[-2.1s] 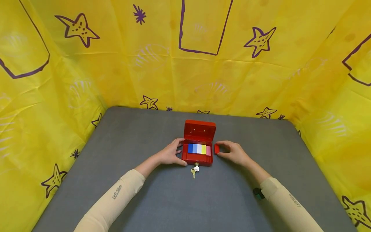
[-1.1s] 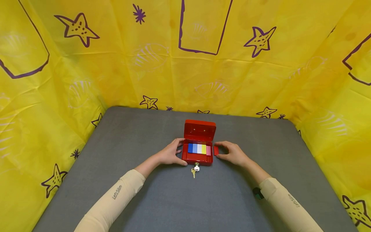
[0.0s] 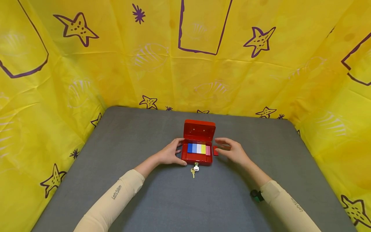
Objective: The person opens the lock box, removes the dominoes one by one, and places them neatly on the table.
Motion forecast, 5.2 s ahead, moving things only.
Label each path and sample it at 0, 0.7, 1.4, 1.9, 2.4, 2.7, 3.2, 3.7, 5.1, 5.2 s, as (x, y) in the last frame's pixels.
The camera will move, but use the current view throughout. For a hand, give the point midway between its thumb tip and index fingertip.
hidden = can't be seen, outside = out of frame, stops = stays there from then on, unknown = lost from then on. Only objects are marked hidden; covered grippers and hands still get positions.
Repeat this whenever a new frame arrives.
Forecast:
right hand: (214, 146) (201, 146) (190, 150) (188, 151) stops

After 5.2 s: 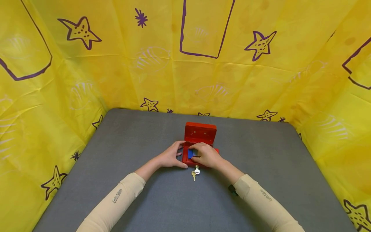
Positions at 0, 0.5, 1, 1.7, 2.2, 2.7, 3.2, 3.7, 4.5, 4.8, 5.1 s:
dark blue domino: (190, 154) (193, 153) (196, 150) (205, 150) (211, 150) (217, 152) (221, 154) stops
right hand: (188, 155) (190, 154) (195, 152) (204, 152) (211, 152) (217, 153) (220, 156) stops

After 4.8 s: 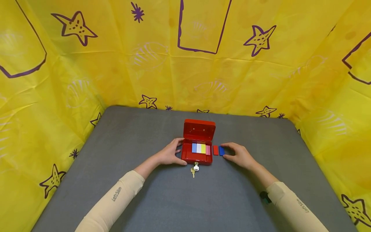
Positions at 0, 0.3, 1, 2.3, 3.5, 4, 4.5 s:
right hand: (221, 152) (222, 151) (220, 147) (198, 146) (191, 153) stops

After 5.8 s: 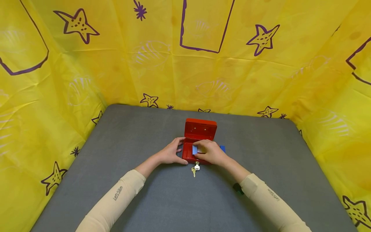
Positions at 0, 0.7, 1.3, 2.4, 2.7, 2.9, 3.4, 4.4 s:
light blue domino: (195, 150) (200, 146) (212, 146) (228, 149) stops
right hand: (192, 151) (198, 148) (210, 147) (227, 150) stops

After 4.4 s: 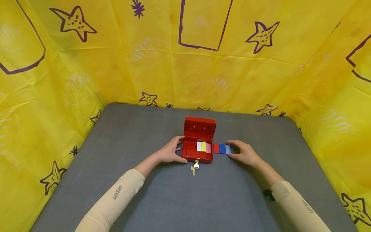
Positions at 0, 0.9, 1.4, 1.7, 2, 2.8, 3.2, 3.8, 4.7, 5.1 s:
right hand: (226, 149) (222, 143) (215, 142) (209, 143) (205, 143) (196, 148) (195, 149) stops

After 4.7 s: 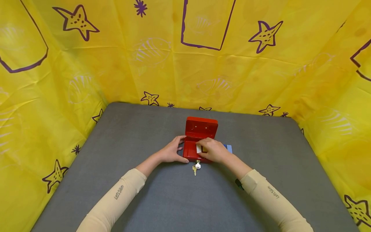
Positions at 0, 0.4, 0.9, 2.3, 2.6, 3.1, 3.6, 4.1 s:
white domino: (199, 149) (199, 149) (199, 148) (212, 144) (215, 143) (222, 144) (231, 147) (236, 148)
right hand: (195, 151) (195, 151) (196, 149) (211, 145) (214, 144) (222, 145) (230, 147) (235, 149)

